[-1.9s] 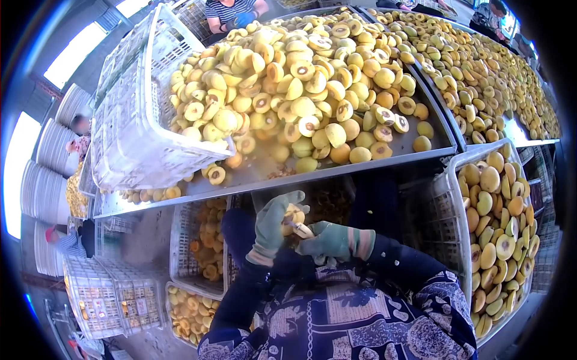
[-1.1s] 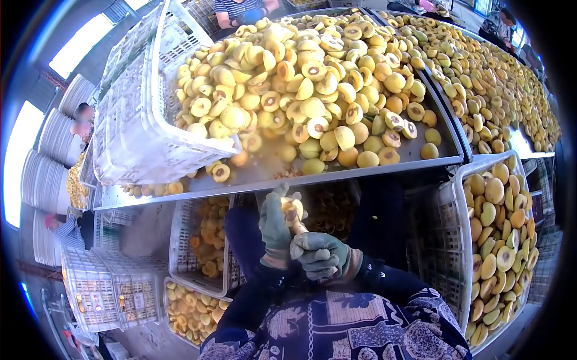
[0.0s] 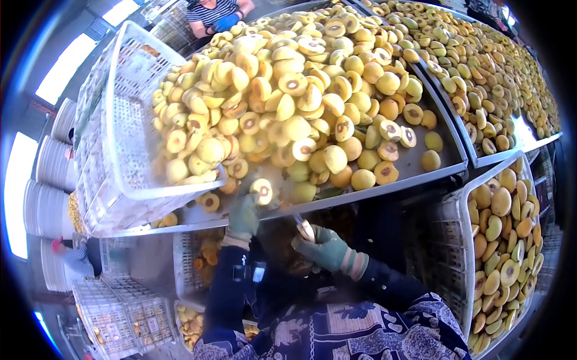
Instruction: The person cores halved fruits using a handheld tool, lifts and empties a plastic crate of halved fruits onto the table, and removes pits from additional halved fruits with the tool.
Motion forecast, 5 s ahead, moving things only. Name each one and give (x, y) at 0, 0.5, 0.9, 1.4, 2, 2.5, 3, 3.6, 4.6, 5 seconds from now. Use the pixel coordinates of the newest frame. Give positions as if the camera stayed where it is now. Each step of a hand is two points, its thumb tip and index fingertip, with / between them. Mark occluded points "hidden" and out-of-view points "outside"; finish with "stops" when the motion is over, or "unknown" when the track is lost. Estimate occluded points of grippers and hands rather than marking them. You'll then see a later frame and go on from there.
wooden-handled pitting tool: (305, 229) (302, 252) (297, 262) (301, 265) (290, 272) (276, 270) (323, 231) (335, 234) (293, 260) (289, 273)
yellow peach half: (261, 192) (286, 239) (282, 249) (286, 251) (285, 246) (262, 244) hidden hidden hidden hidden
greenish-yellow peach half: (303, 192) (303, 192) (303, 192) (303, 192) (303, 192) (303, 192) (303, 192) hidden (279, 249) (280, 252)
left hand: (259, 193)/(263, 178) (265, 229)/(281, 211) (261, 244)/(272, 224) (267, 240)/(282, 224) (273, 230)/(283, 225) (246, 235)/(250, 225) (212, 228)/(205, 222) (293, 187)/(288, 177) (259, 241)/(278, 226) (258, 240)/(280, 229)
right hand: (294, 242)/(297, 245) (292, 268)/(287, 257) (294, 278)/(287, 270) (295, 283)/(291, 274) (297, 283)/(290, 300) (284, 282)/(278, 298) (314, 240)/(309, 250) (323, 247)/(322, 254) (289, 276)/(283, 265) (286, 293)/(283, 289)

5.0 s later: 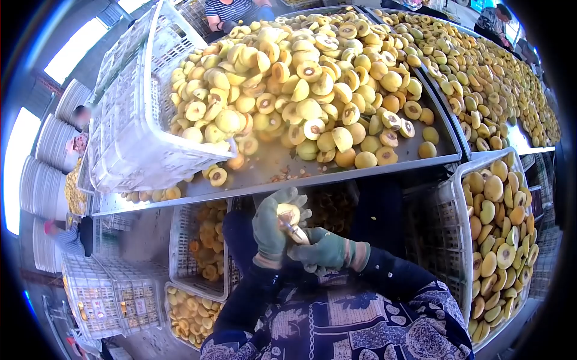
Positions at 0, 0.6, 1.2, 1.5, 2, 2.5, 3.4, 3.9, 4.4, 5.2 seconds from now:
wooden-handled pitting tool: (297, 233) (292, 230) (314, 222) (329, 228) (201, 110) hidden hidden hidden hidden hidden
white plastic crate with red lettering: (147, 115) (147, 115) (147, 115) (147, 115) (150, 104) (203, 88) (227, 66) (243, 53) (257, 40) (255, 38)
left hand: (269, 198)/(290, 191) (269, 189)/(279, 187) (183, 229)/(182, 226) (124, 186)/(123, 180) (87, 171)/(82, 159) (96, 117)/(89, 94) (171, 86)/(153, 61) (157, 119)/(149, 106) (153, 42)/(170, 40) (158, 19)/(167, 17)
right hand: (292, 253)/(289, 251) (298, 243)/(291, 258) (306, 241)/(312, 244) (320, 239)/(324, 242) (197, 124)/(199, 116) (226, 129)/(222, 117) (300, 116)/(312, 90) (317, 56)/(307, 57) (323, 43)/(316, 46) (321, 35)/(312, 36)

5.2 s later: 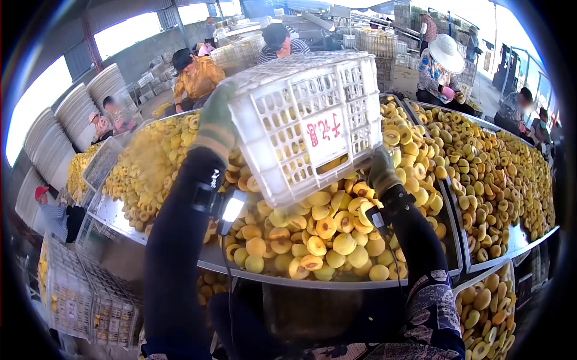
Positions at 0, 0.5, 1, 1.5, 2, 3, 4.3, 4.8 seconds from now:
wooden-handled pitting tool: hidden hidden hidden hidden hidden hidden (315, 314) (347, 299)
white plastic crate with red lettering: (305, 119) (290, 113) (283, 115) (257, 136) (191, 177) outside outside outside
orange-yellow peach half: hidden hidden hidden hidden hidden hidden (271, 287) (316, 271)
left hand: (231, 81)/(239, 81) (198, 104)/(207, 101) (187, 106)/(198, 100) (156, 145)/(166, 135) (111, 228)/(107, 210) unknown
right hand: (374, 147)/(365, 145) (371, 132)/(360, 125) (361, 148)/(354, 140) (355, 150)/(346, 141) (344, 162)/(327, 152) (188, 354)/outside (306, 321)/(295, 324) (339, 302)/(331, 303)

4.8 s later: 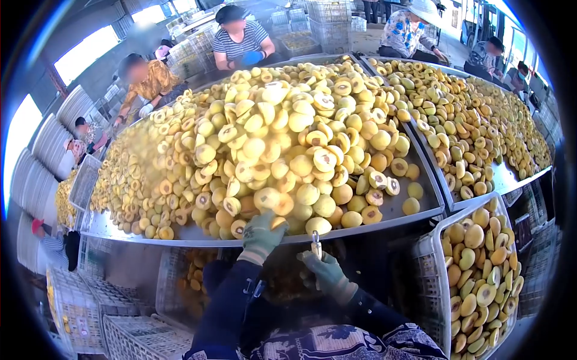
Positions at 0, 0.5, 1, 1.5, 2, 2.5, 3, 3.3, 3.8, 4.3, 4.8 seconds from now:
wooden-handled pitting tool: (316, 247) (294, 261) (296, 275) (293, 278) (289, 283) (287, 284) (286, 290) (278, 290) (275, 282) (278, 278) (284, 261)
orange-yellow peach half: (278, 222) (275, 258) (278, 269) (280, 274) (277, 276) (274, 277) (275, 279) (270, 278) (268, 268) (271, 264) (265, 262)
left hand: (286, 225)/(273, 215) (263, 245)/(274, 233) (262, 249)/(280, 240) (263, 254)/(278, 247) (260, 254)/(282, 249) (259, 257)/(278, 251) (261, 259)/(280, 257) (252, 258)/(273, 253) (257, 252)/(264, 246) (263, 244)/(270, 245) (249, 243)/(262, 242)
right hand: (307, 252)/(301, 255) (287, 274)/(288, 261) (285, 287)/(287, 274) (286, 292)/(291, 282) (282, 296)/(285, 286) (284, 296)/(284, 282) (280, 301)/(281, 293) (277, 302)/(274, 307) (280, 291)/(275, 305) (282, 288)/(274, 300) (277, 274)/(279, 281)

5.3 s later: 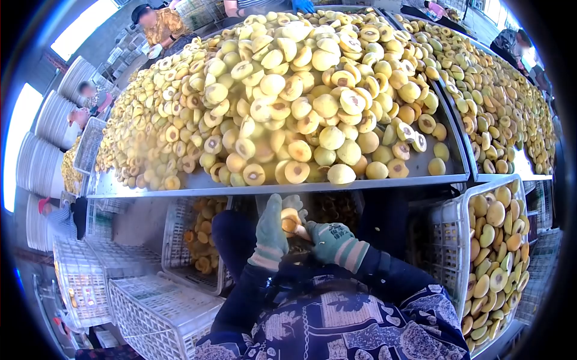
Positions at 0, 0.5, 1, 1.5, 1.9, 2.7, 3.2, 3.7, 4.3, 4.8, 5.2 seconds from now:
wooden-handled pitting tool: (302, 231) (321, 227) (321, 217) (316, 170) (314, 166) (306, 220) (304, 238) (303, 245) (295, 254) (293, 244) (315, 212)
yellow peach half: (254, 175) (254, 175) (258, 175) (274, 203) (266, 218) (290, 226) (289, 232) (291, 237) (287, 240) (252, 225) hidden
left hand: (273, 196)/(292, 198) (202, 198)/(200, 196) (266, 180)/(254, 170) (277, 202)/(267, 194) (264, 210)/(262, 195) (269, 215)/(289, 208) (263, 217)/(283, 204) (275, 215)/(291, 211) (274, 220)/(286, 212) (237, 212)/(234, 201) (221, 182)/(207, 174)
right hand: (306, 242)/(307, 231) (317, 235)/(326, 230) (313, 229)/(316, 229) (324, 173)/(322, 167) (311, 178)/(317, 174) (295, 234)/(299, 224) (296, 250)/(301, 236) (301, 258)/(303, 245) (290, 271)/(289, 273) (299, 259)/(289, 276) (303, 224)/(304, 231)

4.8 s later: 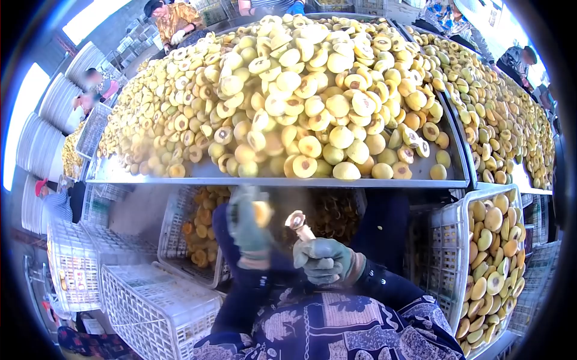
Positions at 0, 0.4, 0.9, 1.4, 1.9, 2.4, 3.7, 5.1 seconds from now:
wooden-handled pitting tool: (304, 231) (323, 205) (303, 210) (308, 214) (305, 226) (306, 231) (308, 214) (311, 220)
yellow peach half: hidden hidden (249, 171) (301, 205) (301, 210) (300, 216) hidden hidden
pale yellow peach half: hidden hidden (258, 158) (258, 158) (258, 158) (258, 158) (258, 158) (296, 210)
left hand: (247, 199)/(244, 189) (231, 170)/(217, 161) (241, 168)/(246, 156) (283, 192)/(295, 181) (290, 200)/(294, 189) (293, 196)/(300, 194) (228, 168)/(219, 162) (279, 195)/(292, 186)
right hand: (308, 246)/(298, 263) (310, 216)/(310, 224) (296, 223)/(299, 223) (303, 231)/(308, 217) (303, 243)/(304, 225) (301, 246)/(302, 237) (298, 223)/(298, 231) (310, 233)/(313, 220)

